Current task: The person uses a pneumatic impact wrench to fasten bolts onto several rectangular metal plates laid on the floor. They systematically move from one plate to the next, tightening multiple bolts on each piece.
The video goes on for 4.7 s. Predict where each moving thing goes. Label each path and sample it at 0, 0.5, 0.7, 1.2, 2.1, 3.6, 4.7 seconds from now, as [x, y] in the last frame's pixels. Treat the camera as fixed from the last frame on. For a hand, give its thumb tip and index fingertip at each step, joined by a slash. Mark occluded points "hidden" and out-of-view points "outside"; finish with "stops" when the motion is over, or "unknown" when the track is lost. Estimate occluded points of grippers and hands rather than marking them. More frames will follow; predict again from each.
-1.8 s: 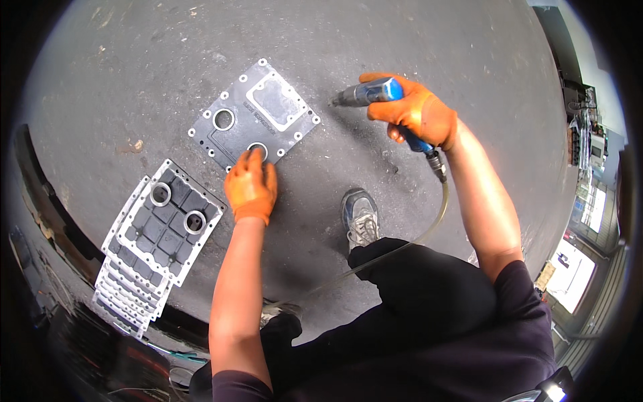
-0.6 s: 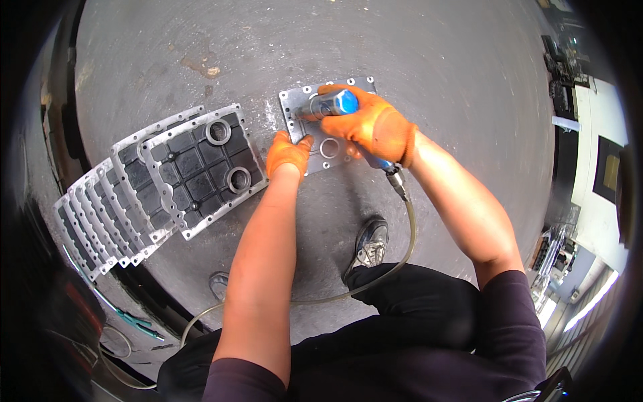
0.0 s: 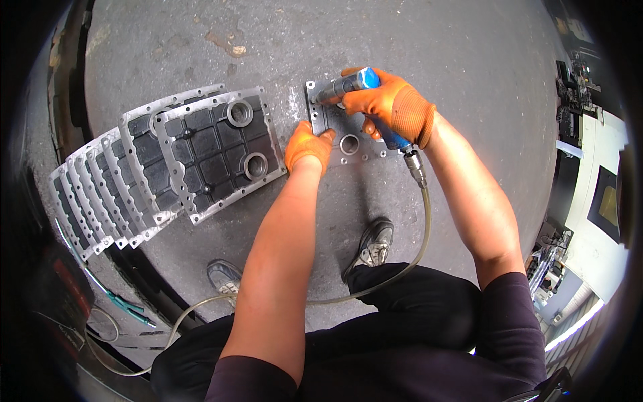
blue and silver pneumatic wrench: [360, 81] [342, 88] [336, 86] [363, 96] [400, 117] [472, 174] [414, 126]
gray metal plate with two round ports: [344, 123] [345, 129] [344, 128] [347, 129] [343, 123] [429, 105] [429, 105]
gray metal plate with two round ports: [220, 152] [220, 152] [220, 152] [220, 152] [220, 152] [211, 148] [324, 156]
left hand: [330, 132]/[311, 130] [330, 132]/[312, 132] [329, 132]/[311, 132] [330, 132]/[313, 131] [328, 130]/[306, 129] [234, 151]/[244, 110] [329, 179]/[327, 135]
right hand: [349, 111]/[341, 84] [335, 113]/[331, 83] [338, 117]/[323, 118] [349, 122]/[342, 96] [391, 131]/[382, 110] [477, 183]/[457, 162] [403, 136]/[400, 121]

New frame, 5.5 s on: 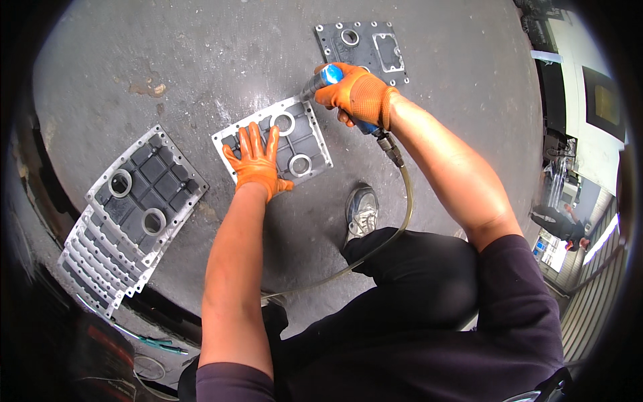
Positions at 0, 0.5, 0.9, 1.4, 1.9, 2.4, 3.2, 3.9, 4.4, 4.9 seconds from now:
blue and silver pneumatic wrench: [327, 77] [352, 95] [351, 100] [342, 101] [352, 112] [345, 112] [359, 135] [366, 161] [359, 167] [355, 184]
right hand: [322, 98]/[321, 79] [342, 113]/[339, 94] [341, 117]/[340, 104] [334, 122]/[333, 105] [342, 132]/[337, 110] [337, 133]/[332, 108] [353, 154]/[346, 128] [361, 181]/[352, 153] [358, 185]/[346, 155] [354, 199]/[336, 168]

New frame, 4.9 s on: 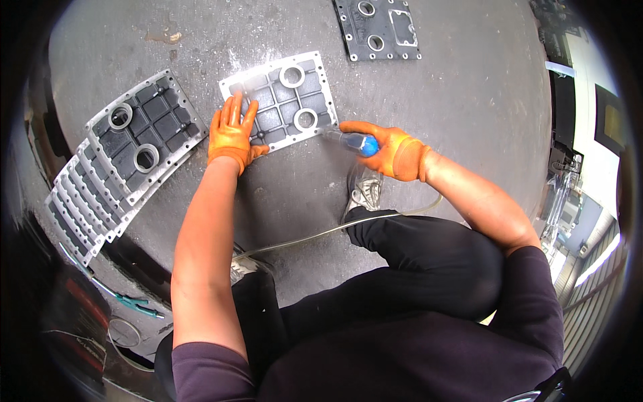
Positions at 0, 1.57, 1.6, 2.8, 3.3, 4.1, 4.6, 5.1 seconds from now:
blue and silver pneumatic wrench: [362, 145] [324, 156] [323, 156] [285, 179] [269, 170] [273, 148] [278, 180] [275, 170]
gray metal plate with two round ports: [280, 103] [273, 107] [272, 108] [269, 111] [266, 108] [265, 107] stops
left hand: [264, 151]/[254, 102] [257, 154]/[258, 104] [254, 154]/[258, 104] [245, 129]/[258, 103] [245, 128]/[258, 100] [260, 153]/[245, 110] stops
right hand: [360, 159]/[343, 126] [323, 163]/[303, 140] [322, 163]/[303, 140] [284, 187]/[263, 165] [271, 180]/[248, 157] [272, 162]/[255, 131] [298, 182]/[257, 167] [313, 177]/[271, 176]

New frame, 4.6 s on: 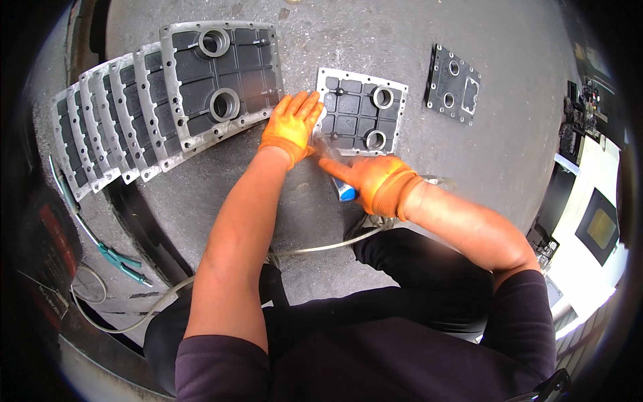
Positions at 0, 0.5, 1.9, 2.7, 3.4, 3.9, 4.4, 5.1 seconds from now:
blue and silver pneumatic wrench: [342, 185] [341, 174] [348, 146] [344, 124] [360, 93] [367, 78] [355, 96] [364, 65]
left hand: [310, 148]/[319, 105] [312, 149]/[320, 105] [312, 149]/[310, 97] [316, 160]/[308, 130] [361, 150]/[350, 115] [359, 150]/[351, 112] [358, 140]/[353, 120] [355, 139]/[361, 113]
right hand: [360, 194]/[325, 164] [376, 194]/[333, 178] [345, 161]/[335, 127] [340, 142]/[334, 107] [346, 113]/[347, 82] [358, 97]/[355, 74] [350, 112]/[346, 81] [354, 84]/[350, 58]

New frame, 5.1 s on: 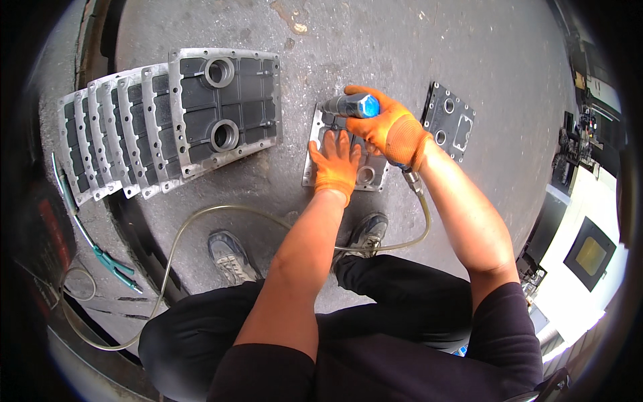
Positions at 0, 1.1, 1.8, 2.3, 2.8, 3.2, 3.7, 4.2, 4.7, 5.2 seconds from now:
blue and silver pneumatic wrench: [361, 106] [384, 108] [407, 117] [396, 117] [394, 116] [412, 113] [425, 126] [417, 119] [435, 151] [440, 153]
gray metal plate with two round ports: [351, 147] [352, 149] [354, 151] [354, 150] [354, 150] [356, 150] [357, 151] [359, 151] [368, 149] [369, 148]
left hand: [347, 171]/[355, 146] [346, 169]/[354, 147] [345, 181]/[351, 146] [345, 183]/[351, 148] [344, 182]/[350, 149] [342, 183]/[349, 145] [342, 183]/[349, 145] [341, 184]/[348, 146] [343, 173]/[346, 143] [361, 129]/[352, 112]
right hand: [349, 125]/[348, 97] [373, 127]/[372, 102] [394, 131]/[394, 109] [387, 132]/[383, 108] [384, 132]/[382, 105] [400, 129]/[399, 107] [412, 139]/[411, 119] [406, 133]/[408, 115] [426, 160]/[428, 146] [432, 161]/[431, 149]

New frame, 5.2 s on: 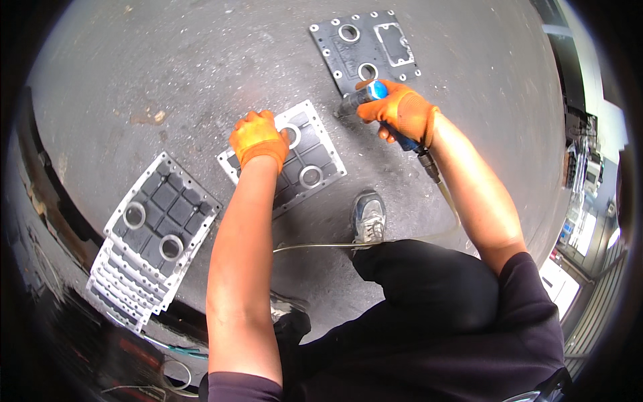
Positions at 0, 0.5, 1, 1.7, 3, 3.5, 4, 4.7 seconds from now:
blue and silver pneumatic wrench: [371, 94] [367, 107] [382, 102] [367, 140] [359, 153] [284, 132] [216, 112] [198, 108]
gray metal plate with two round ports: [284, 159] [300, 173] [257, 135] [270, 140] [270, 143] [271, 138] [277, 136] [279, 138]
left hand: [284, 133]/[265, 125] [295, 163]/[276, 146] [296, 171]/[291, 126] [241, 163]/[222, 169] [217, 159]/[233, 166] [249, 164]/[232, 162] [253, 161]/[242, 156] [255, 163]/[243, 159]
right hand: [363, 115]/[362, 95] [359, 124]/[355, 106] [372, 121]/[363, 100] [363, 163]/[354, 131] [355, 171]/[346, 139] [280, 166]/[267, 123] [213, 145]/[217, 120] [210, 135]/[210, 119]

